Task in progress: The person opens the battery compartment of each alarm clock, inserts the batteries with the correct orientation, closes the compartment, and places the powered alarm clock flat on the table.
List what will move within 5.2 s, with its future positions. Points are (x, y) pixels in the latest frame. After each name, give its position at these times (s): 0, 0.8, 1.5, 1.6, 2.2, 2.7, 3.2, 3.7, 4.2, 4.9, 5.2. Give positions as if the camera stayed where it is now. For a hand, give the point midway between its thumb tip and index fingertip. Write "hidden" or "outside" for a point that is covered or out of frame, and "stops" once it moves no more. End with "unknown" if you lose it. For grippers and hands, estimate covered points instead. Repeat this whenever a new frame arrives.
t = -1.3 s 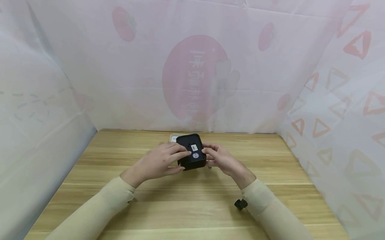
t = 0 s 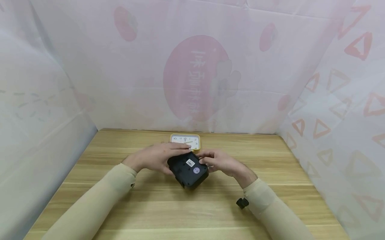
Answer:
left hand: (178, 163) (179, 165) (181, 163) (182, 163) (179, 166) (178, 168) (177, 170) (170, 175) stops
right hand: (193, 159) (195, 157) (200, 153) (201, 152) (202, 153) (201, 155) (200, 156) (195, 160) (187, 164) (180, 172) (180, 172)

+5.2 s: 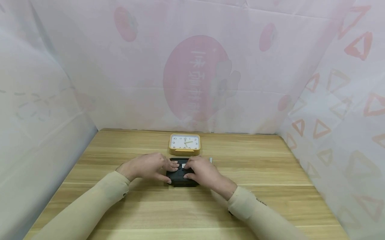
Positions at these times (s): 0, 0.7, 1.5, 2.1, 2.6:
black battery cover: (182, 174) (181, 173) (182, 171) (187, 165) hidden
right hand: (179, 172) (179, 174) (179, 171) (184, 165) unknown

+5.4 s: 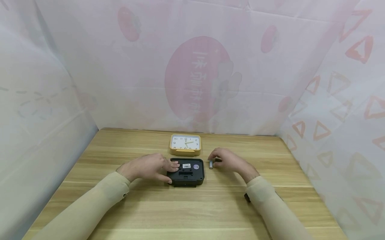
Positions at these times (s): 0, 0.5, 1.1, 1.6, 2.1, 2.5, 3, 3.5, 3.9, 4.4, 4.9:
white AA battery: (211, 164) (211, 165) (210, 167) (210, 167) (210, 167) (210, 163) (205, 163) (197, 166) (192, 170) (190, 172) hidden
right hand: (206, 162) (205, 164) (204, 167) (204, 168) (205, 168) (205, 164) (201, 164) (193, 167) (188, 169) (186, 172) unknown

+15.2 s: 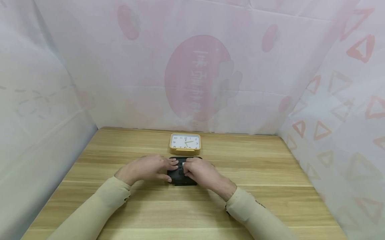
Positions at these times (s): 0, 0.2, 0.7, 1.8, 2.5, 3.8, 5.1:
black alarm clock: (182, 171) (182, 171) (182, 171) (184, 171) (187, 170) (191, 166) hidden
black battery cover: (182, 172) (183, 172) (182, 172) (184, 172) (187, 172) (192, 170) hidden
left hand: (170, 174) (170, 174) (170, 174) (173, 166) (172, 167) (178, 165) unknown
right hand: (181, 175) (180, 175) (181, 176) (183, 174) (191, 161) (194, 155) unknown

